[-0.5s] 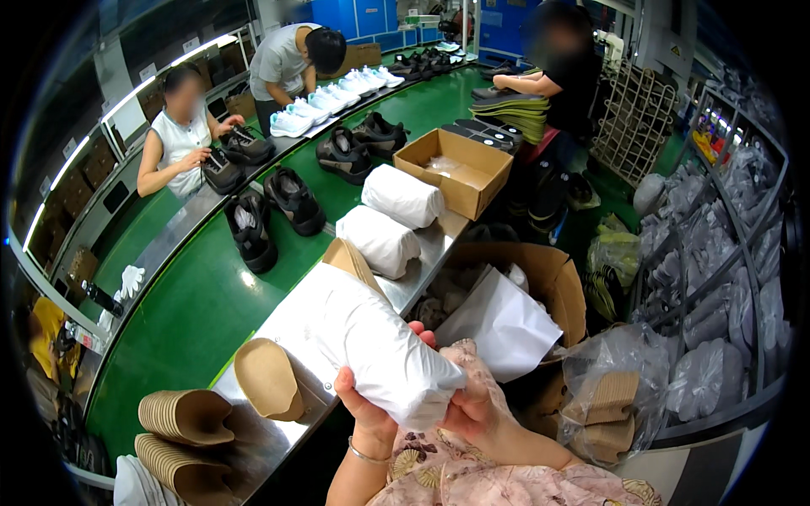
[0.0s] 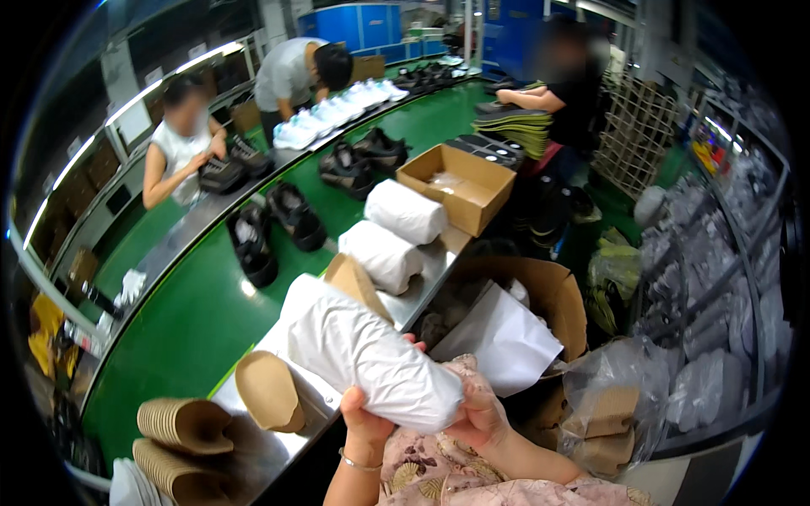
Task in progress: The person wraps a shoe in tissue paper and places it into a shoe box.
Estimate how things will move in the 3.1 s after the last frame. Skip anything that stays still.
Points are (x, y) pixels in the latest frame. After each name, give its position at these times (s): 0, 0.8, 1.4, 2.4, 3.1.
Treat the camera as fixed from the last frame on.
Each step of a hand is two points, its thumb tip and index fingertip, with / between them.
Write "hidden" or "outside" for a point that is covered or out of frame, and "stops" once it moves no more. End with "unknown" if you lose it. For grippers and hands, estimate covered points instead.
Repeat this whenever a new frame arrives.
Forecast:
white tissue-wrapped bundle: (370, 354) (389, 360) (422, 393) (414, 234) (386, 263)
left hand: (355, 393)/(398, 337) (383, 374)/(398, 348) (374, 375)/(346, 356) (349, 362)/(348, 348) (366, 313)/(353, 297)
right hand: (462, 392)/(429, 367) (473, 399)/(481, 342) (464, 426)/(477, 381) (425, 282)/(459, 243) (392, 301)/(423, 271)

